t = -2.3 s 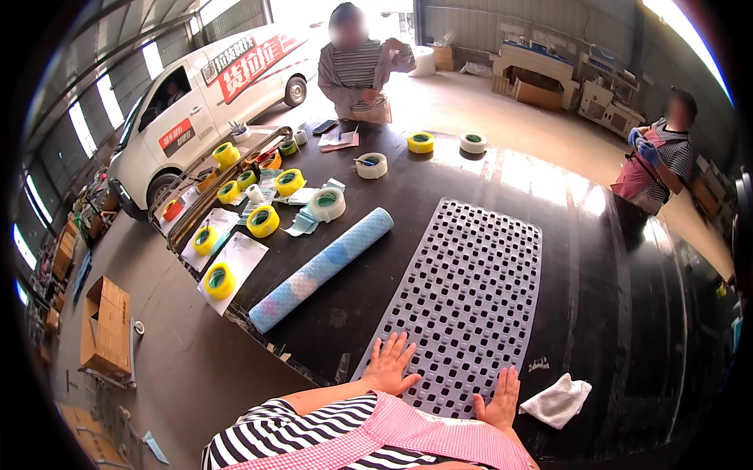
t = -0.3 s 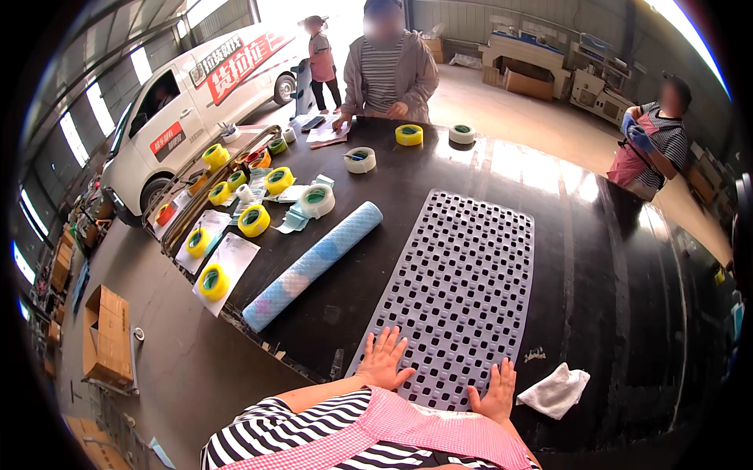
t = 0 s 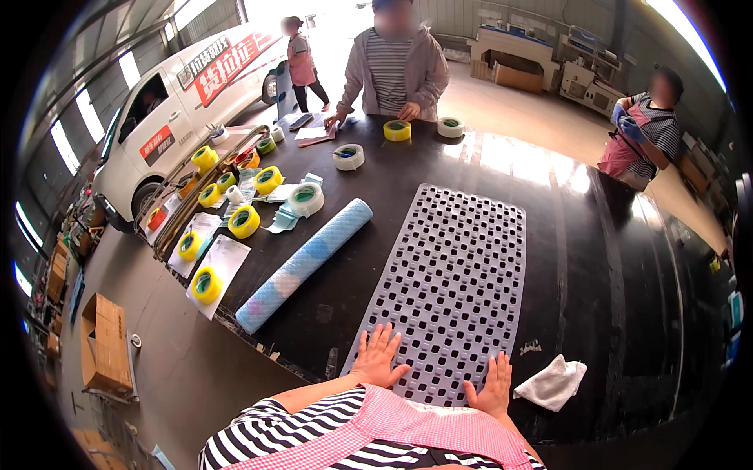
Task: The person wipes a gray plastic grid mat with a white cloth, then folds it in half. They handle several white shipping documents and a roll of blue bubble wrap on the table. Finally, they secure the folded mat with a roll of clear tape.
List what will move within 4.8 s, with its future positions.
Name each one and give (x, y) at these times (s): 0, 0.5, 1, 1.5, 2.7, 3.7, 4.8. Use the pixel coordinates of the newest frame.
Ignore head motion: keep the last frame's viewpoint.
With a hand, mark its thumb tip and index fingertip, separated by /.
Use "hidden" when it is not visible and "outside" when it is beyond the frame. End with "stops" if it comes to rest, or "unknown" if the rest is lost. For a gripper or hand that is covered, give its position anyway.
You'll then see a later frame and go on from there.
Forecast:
yellow tape roll: (206, 286) (206, 286) (206, 286) (206, 286) (206, 286) (216, 290) (257, 287)
stack of white shipping documents: (218, 276) (218, 276) (218, 276) (218, 276) (218, 276) (232, 277) (165, 247)
left hand: (407, 368)/(396, 334) (406, 369)/(395, 336) (407, 365)/(397, 332) (389, 352)/(380, 327) (346, 354)/(351, 335) (213, 274)/(212, 272) (183, 230)/(187, 221)
right hand: (466, 386)/(493, 360) (465, 386)/(492, 361) (468, 381)/(496, 351) (485, 375)/(500, 358) (455, 372)/(473, 351) (229, 291)/(235, 279) (235, 254)/(235, 240)

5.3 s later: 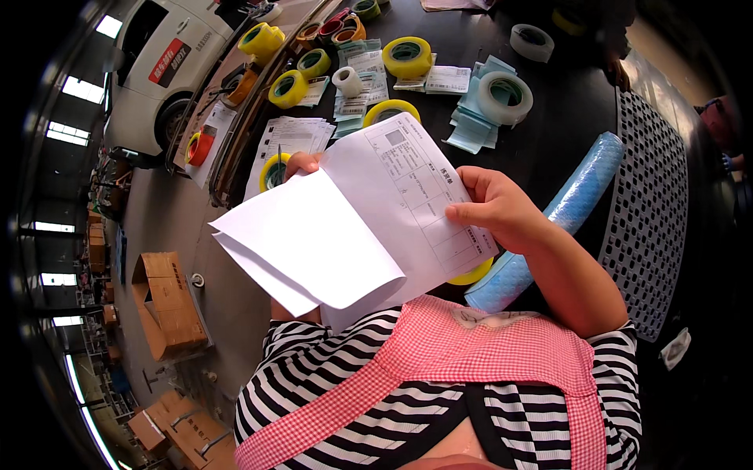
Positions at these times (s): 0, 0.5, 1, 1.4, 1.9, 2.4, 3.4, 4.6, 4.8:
stack of white shipping documents: (312, 244) (338, 229) (377, 201) (439, 174) (450, 193) (462, 196) (456, 193) stops
single white shipping document: (414, 206) (425, 196) (580, 82) (602, 97) (571, 88) (577, 85) stops
left hand: (301, 198)/(316, 170) (315, 174)/(341, 160) (343, 152)/(349, 149) (412, 183)/(419, 176) (430, 198)/(436, 196) (432, 198)/(437, 196) (428, 197)/(432, 192) stops
right hand: (440, 214)/(434, 190) (451, 189)/(446, 180) (616, 123)/(617, 119) (617, 126)/(621, 126) (579, 119)/(580, 118) (580, 114)/(579, 114) (582, 116)/(578, 118) (579, 121)/(589, 113) (575, 119)/(581, 114)

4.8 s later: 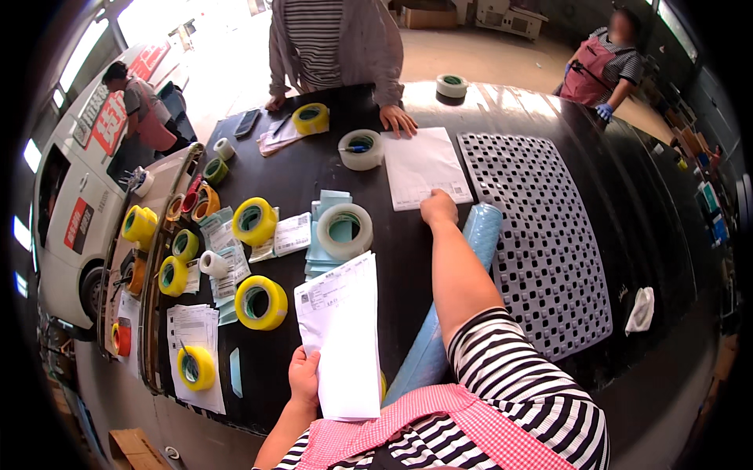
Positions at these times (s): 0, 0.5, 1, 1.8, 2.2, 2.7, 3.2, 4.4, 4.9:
stack of white shipping documents: (341, 335) (346, 334) (360, 330) (360, 335) (368, 330) (338, 313) (357, 353) (426, 342) (432, 339)
left hand: (317, 350)/(319, 343) (318, 349)/(321, 343) (326, 345)/(326, 338) (327, 347)/(327, 340) (331, 342)/(329, 334) (306, 336)/(305, 330) (320, 378)/(317, 372) (382, 367)/(373, 352) (390, 367)/(383, 350)
right hand: (429, 202)/(434, 191) (418, 206)/(434, 191) (424, 200)/(430, 196) (438, 200)/(439, 201) (473, 192)/(471, 181) (550, 317)/(556, 284) (532, 363)/(535, 323) (468, 356)/(464, 349) (476, 356)/(473, 349)

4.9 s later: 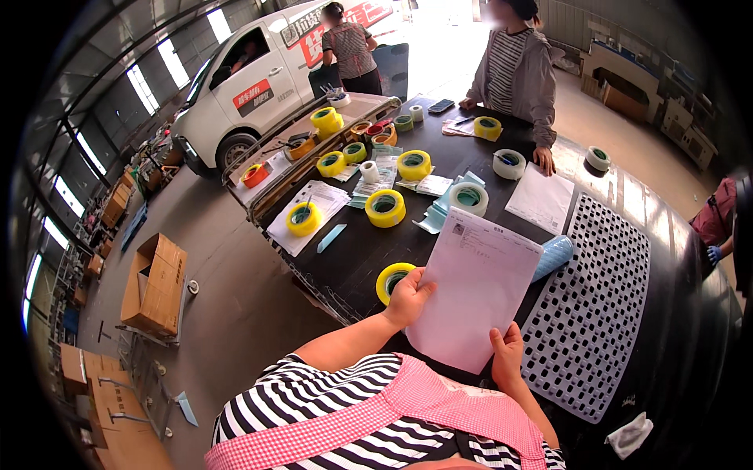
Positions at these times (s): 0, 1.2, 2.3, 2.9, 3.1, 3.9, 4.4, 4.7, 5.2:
yellow tape roll: (398, 286) (402, 286) (394, 268) stops
stack of white shipping documents: (473, 289) (549, 327) (525, 335) (573, 301) (572, 308) (578, 309) (575, 306) (591, 292) (536, 271)
single white shipping document: (541, 197) (541, 197) (541, 197) (541, 197) (541, 197) (536, 218) (551, 180) (516, 197) (479, 284)
blue bubble wrap roll: (551, 256) (551, 256) (475, 271) (466, 288) (461, 294) (391, 339) stops
left hand: (435, 285)/(439, 273) (407, 304)/(395, 275) (423, 332)/(425, 286) (401, 354)/(407, 310) (399, 360)/(404, 318) (506, 234)/(482, 223) (510, 175)/(513, 164) (472, 140)/(476, 133) (509, 222)/(510, 216)
right hand: (491, 329)/(493, 323) (553, 365)/(561, 355) (528, 373)/(533, 363) (570, 344)/(576, 335) (570, 350)/(578, 339) (573, 348)/(578, 340) (570, 346)/(575, 339) (585, 330)/(592, 319) (521, 318)/(516, 305)

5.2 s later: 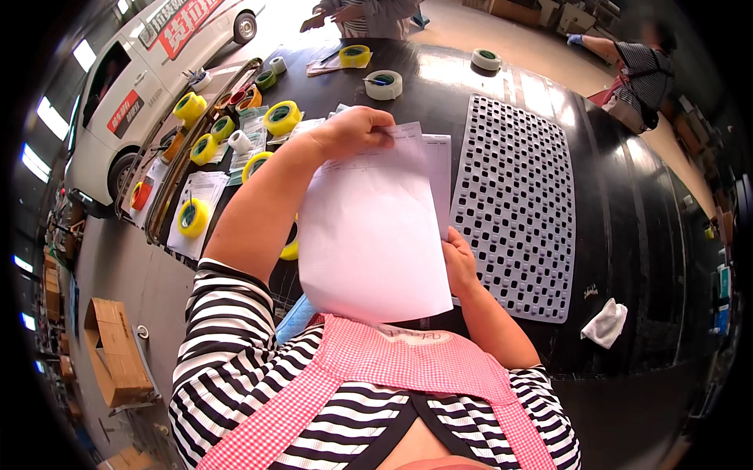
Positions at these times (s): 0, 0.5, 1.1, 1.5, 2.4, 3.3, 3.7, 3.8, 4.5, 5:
yellow tape roll: (291, 242) (291, 242) (291, 242) (291, 242) (296, 230) (249, 255) stops
stack of white shipping documents: (437, 188) (385, 247) (377, 247) (372, 252) (245, 279) (256, 247) stops
single white shipping document: (372, 223) (382, 241) (374, 246) (369, 254) (240, 280) (254, 247) stops
blue bubble wrap roll: (295, 320) (295, 320) (295, 320) (295, 320) (295, 320) (295, 320) (295, 320) (326, 273) (343, 271) (338, 263)
light blue paper strip: (223, 224) (223, 224) (223, 224) (223, 224) (223, 224) (223, 224) (223, 224) (216, 212) (221, 290) hidden
left hand: (387, 145)/(388, 139) (406, 179)/(410, 167) (341, 236)/(340, 222) (338, 247)/(333, 231) (230, 271)/(231, 260) (242, 237)/(239, 226) (241, 225)/(236, 220) (234, 223)/(230, 217) (241, 299)/(243, 292) (289, 312)/(293, 289)
right hand: (438, 240)/(428, 229) (416, 262)/(416, 249) (411, 269)/(414, 249) (421, 262)/(422, 263) (305, 248)/(301, 241) (256, 282)/(253, 260) (346, 302)/(365, 279) (336, 305)/(370, 281) (326, 297)/(379, 278) (324, 293)/(369, 269)

